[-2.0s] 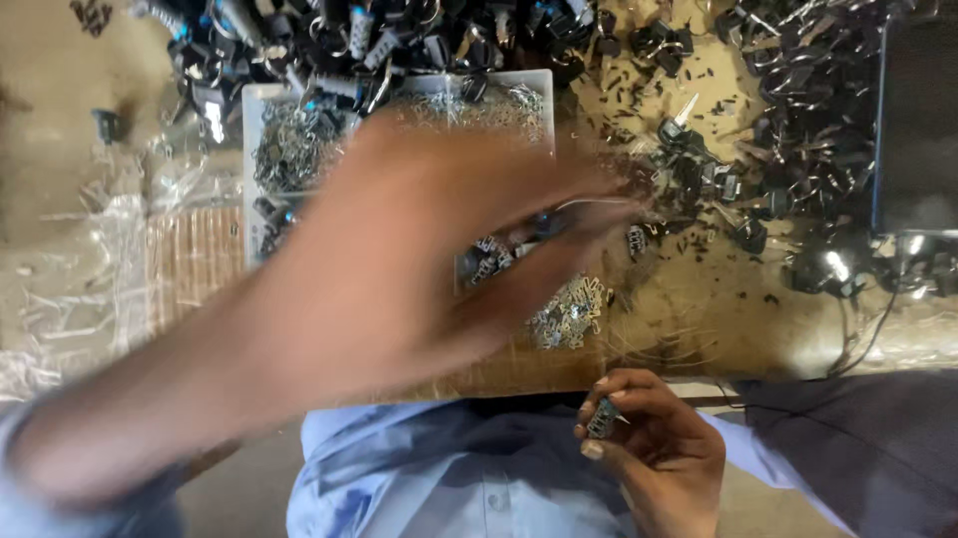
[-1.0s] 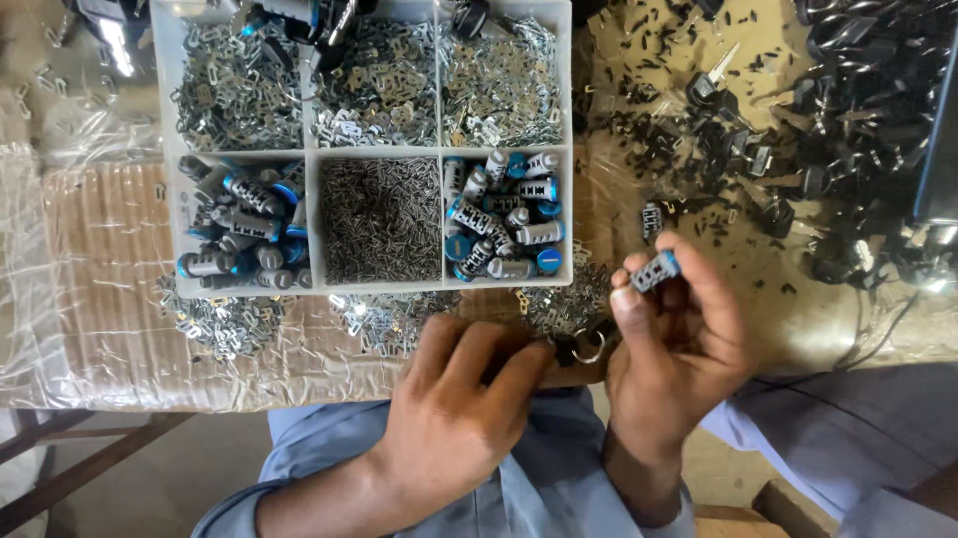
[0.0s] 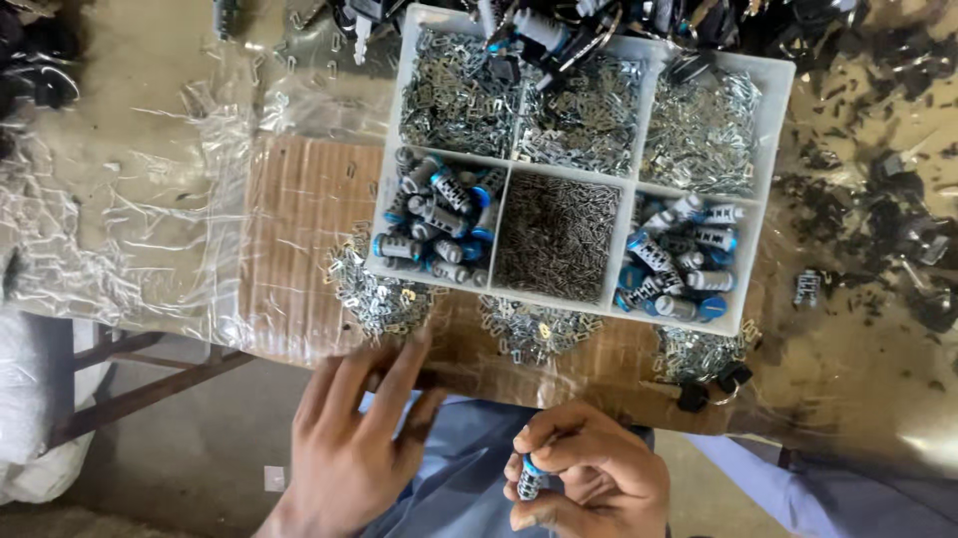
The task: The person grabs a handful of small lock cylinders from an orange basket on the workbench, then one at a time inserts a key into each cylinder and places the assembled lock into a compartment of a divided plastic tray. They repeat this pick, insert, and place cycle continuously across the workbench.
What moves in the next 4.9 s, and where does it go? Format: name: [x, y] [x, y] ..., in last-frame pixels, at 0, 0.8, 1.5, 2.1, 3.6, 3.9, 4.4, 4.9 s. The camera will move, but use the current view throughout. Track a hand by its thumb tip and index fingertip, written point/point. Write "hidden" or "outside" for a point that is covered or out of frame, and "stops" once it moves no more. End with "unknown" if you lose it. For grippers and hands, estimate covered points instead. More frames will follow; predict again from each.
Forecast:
grey lock cylinder with blue cap: [530, 478] [518, 487] [575, 455] [488, 521] [508, 523] [564, 479] [555, 459] [507, 501]
left hand: [443, 384]/[427, 336] [454, 398]/[453, 335] [556, 460]/[555, 446] [474, 519]/[463, 482] [507, 513]/[518, 464] [477, 419]/[498, 390] [534, 477]/[532, 462] [510, 507]/[508, 464]
right hand: [513, 512]/[540, 459] [506, 503]/[521, 457] [558, 484]/[584, 430] outside/[495, 508] outside/[497, 504] [544, 500]/[579, 455] [545, 493]/[561, 432] [501, 531]/[506, 485]

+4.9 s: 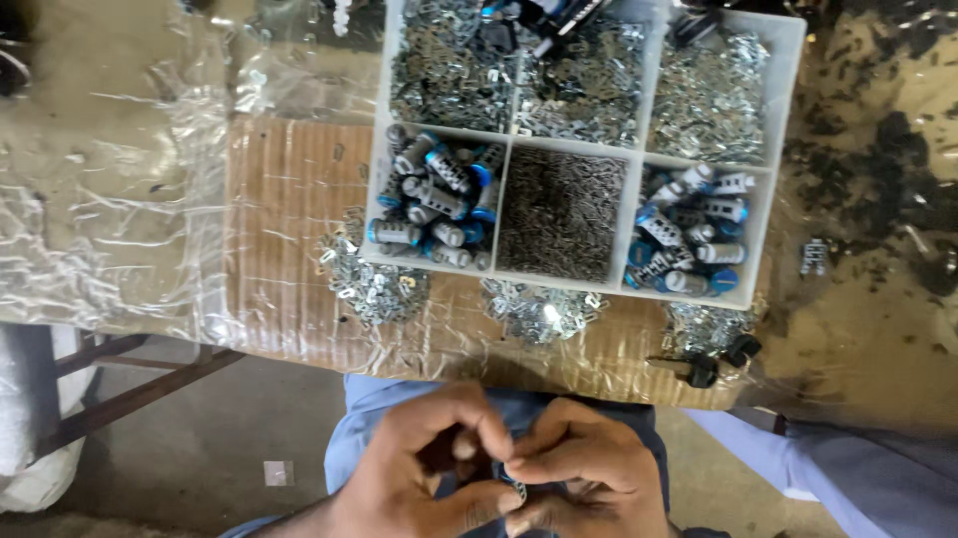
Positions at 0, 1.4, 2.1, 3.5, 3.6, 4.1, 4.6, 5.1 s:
grey lock cylinder with blue cap: [515, 484] [591, 448] [556, 496] [550, 462] [525, 497] [557, 452] [553, 494] [700, 442]
pair of black-headed keys on a ring: [720, 362] [720, 362] [720, 362] [720, 362] [720, 362] [720, 362] [720, 362] [696, 431]
left hand: [519, 490]/[515, 448] [530, 464]/[548, 451] [552, 489]/[573, 439] [538, 503]/[547, 471] [527, 513]/[528, 451] [442, 400]/[440, 388] [539, 506]/[560, 445] [636, 460]/[635, 414]
right hand: [510, 513]/[513, 468] [576, 480]/[599, 421] [548, 522]/[560, 480] [545, 480]/[549, 433] [534, 537]/[532, 487] [540, 474]/[561, 423] [558, 535]/[563, 484] [708, 457]/[715, 434]

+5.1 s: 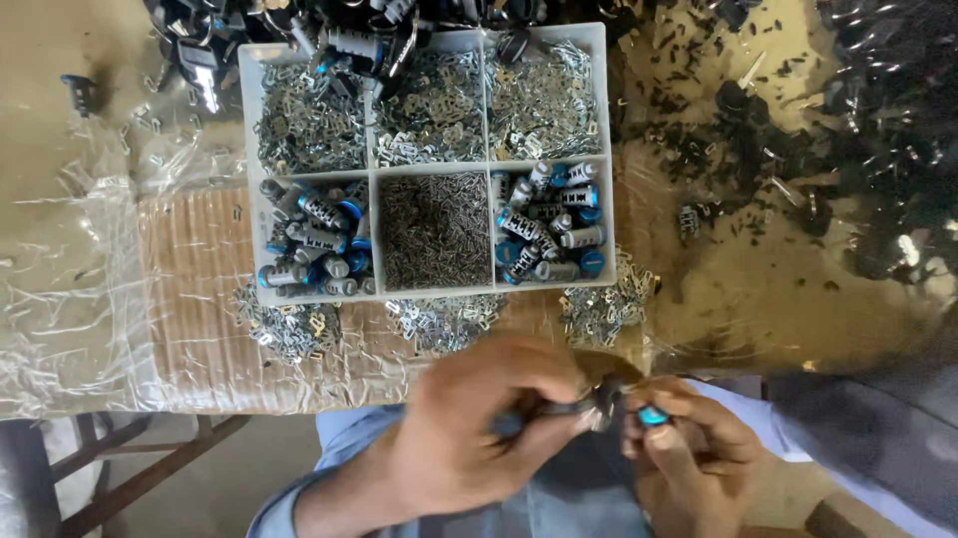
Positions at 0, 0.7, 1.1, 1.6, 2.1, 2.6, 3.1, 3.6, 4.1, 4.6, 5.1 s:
grey lock cylinder with blue cap: [519, 223] hidden hidden [507, 205] [489, 220] [490, 233] [475, 233] [487, 231] [508, 190] [500, 220] [497, 219]
left hand: [555, 443]/[544, 399] [374, 370]/[348, 326] [443, 225]/[443, 205] [444, 233]/[437, 211] [456, 238]/[440, 217] [454, 251]/[446, 234] [458, 251]/[442, 230] [459, 257]/[439, 241] [470, 233]/[448, 223] [454, 244]/[431, 216] [458, 240]/[449, 213]
right hand: [661, 431]/[663, 407] [547, 378]/[576, 296] [562, 209]/[529, 156] [530, 214]/[517, 177] [505, 256]/[511, 198] [506, 263]/[512, 217] [506, 257]/[500, 225] [510, 252]/[514, 212] [511, 229]/[529, 169] [509, 243]/[527, 204] [506, 244]/[522, 199]

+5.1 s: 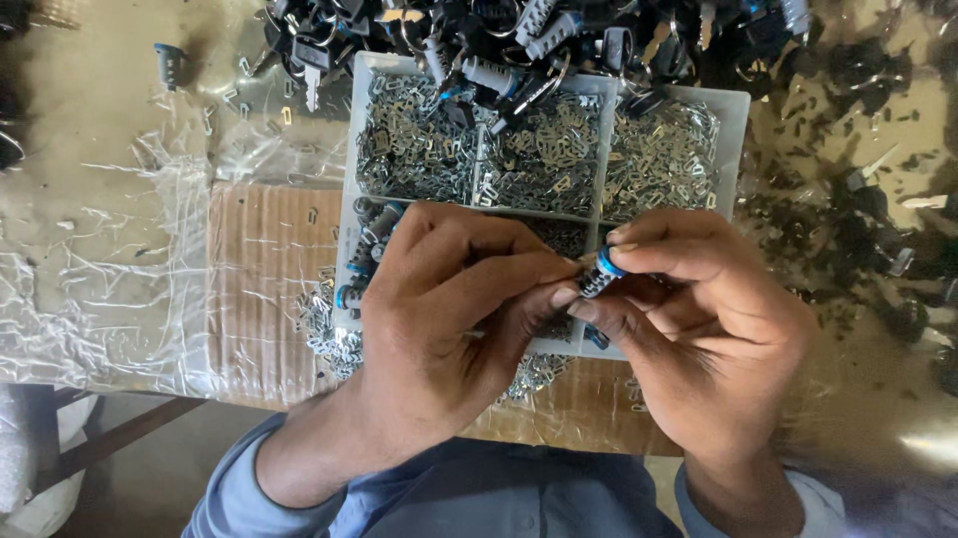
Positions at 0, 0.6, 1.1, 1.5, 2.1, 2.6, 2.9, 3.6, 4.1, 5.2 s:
grey lock cylinder with blue cap: [599, 275] [582, 285] [603, 264] [588, 280] [582, 287] [584, 291] [601, 264] [587, 283] [608, 260] [585, 290]
left hand: [552, 289]/[554, 264] [560, 294]/[536, 269] [560, 282]/[561, 261] [565, 288]/[525, 249] [544, 288]/[505, 262] [571, 306]/[523, 291] [542, 268]/[530, 256] [555, 298]/[535, 282] [547, 273]/[539, 248] [554, 287]/[504, 270]
right hand: [595, 296]/[625, 256] [587, 310]/[609, 274] [597, 291]/[630, 246] [590, 301]/[610, 266] [579, 309]/[607, 266] [574, 310]/[609, 289] [586, 287]/[628, 242] [581, 302]/[605, 279] [599, 290]/[638, 236] [580, 300]/[606, 273]

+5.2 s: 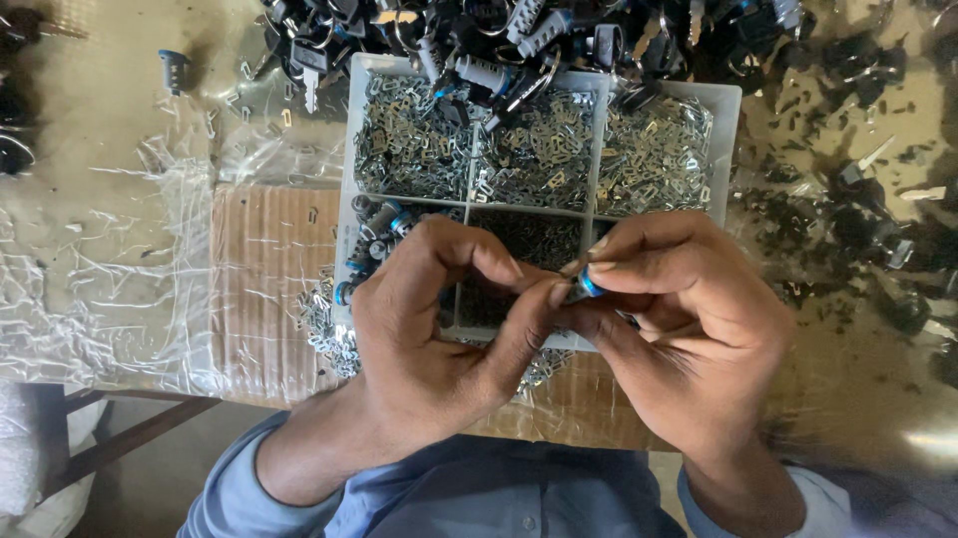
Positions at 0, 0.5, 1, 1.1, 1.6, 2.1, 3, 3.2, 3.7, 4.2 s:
grey lock cylinder with blue cap: [582, 285] [578, 288] [580, 291] [585, 287] [588, 295] [606, 257] [602, 260] [605, 262] [590, 275] [600, 260]
left hand: [551, 282]/[501, 266] [535, 271]/[489, 248] [551, 283]/[499, 251] [557, 297]/[511, 270] [553, 305]/[509, 278] [541, 275]/[540, 254] [544, 264]/[548, 242] [551, 281]/[556, 261] [553, 291]/[525, 274] [536, 275]/[541, 256]
right hand: [578, 295]/[602, 268] [581, 298]/[607, 270] [574, 304]/[603, 275] [575, 302]/[605, 278] [576, 307]/[612, 290] [589, 284]/[628, 228] [588, 285]/[623, 239] [585, 288]/[623, 239] [587, 290]/[609, 252] [591, 285]/[622, 227]

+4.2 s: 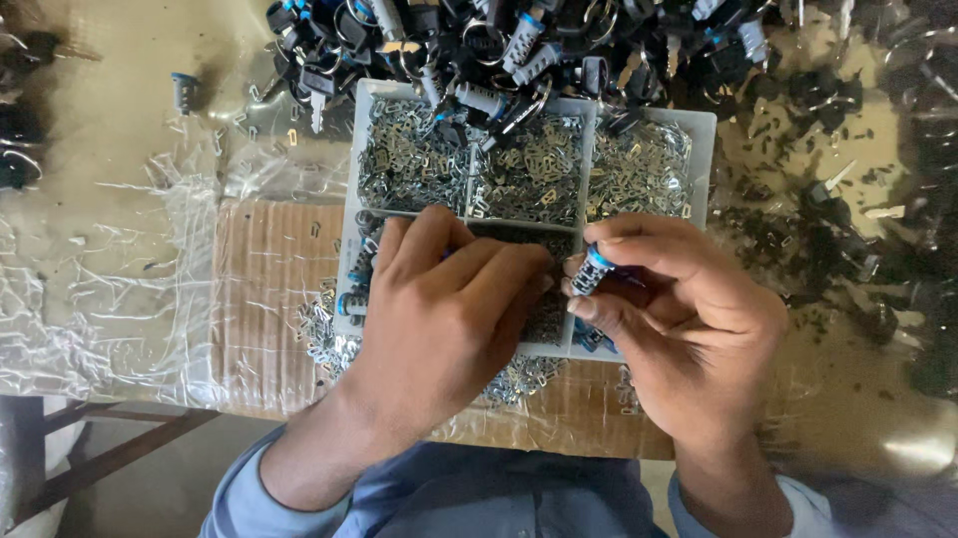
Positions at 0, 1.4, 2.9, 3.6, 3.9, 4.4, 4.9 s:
grey lock cylinder with blue cap: [590, 272] [751, 472] [879, 535] [709, 480] [560, 510] [552, 498] [553, 500]
left hand: [530, 287]/[534, 268] [584, 376]/[610, 339] [673, 475]/[716, 439] [481, 454]/[506, 438] [459, 464]/[475, 431] [502, 480]/[495, 477] [538, 530]/[554, 513]
right hand: [581, 296]/[610, 241] [716, 498]/[788, 467] [830, 529]/[923, 514] [678, 508]/[738, 464] outside/[567, 480] [538, 531]/[560, 469] [543, 535]/[556, 491]

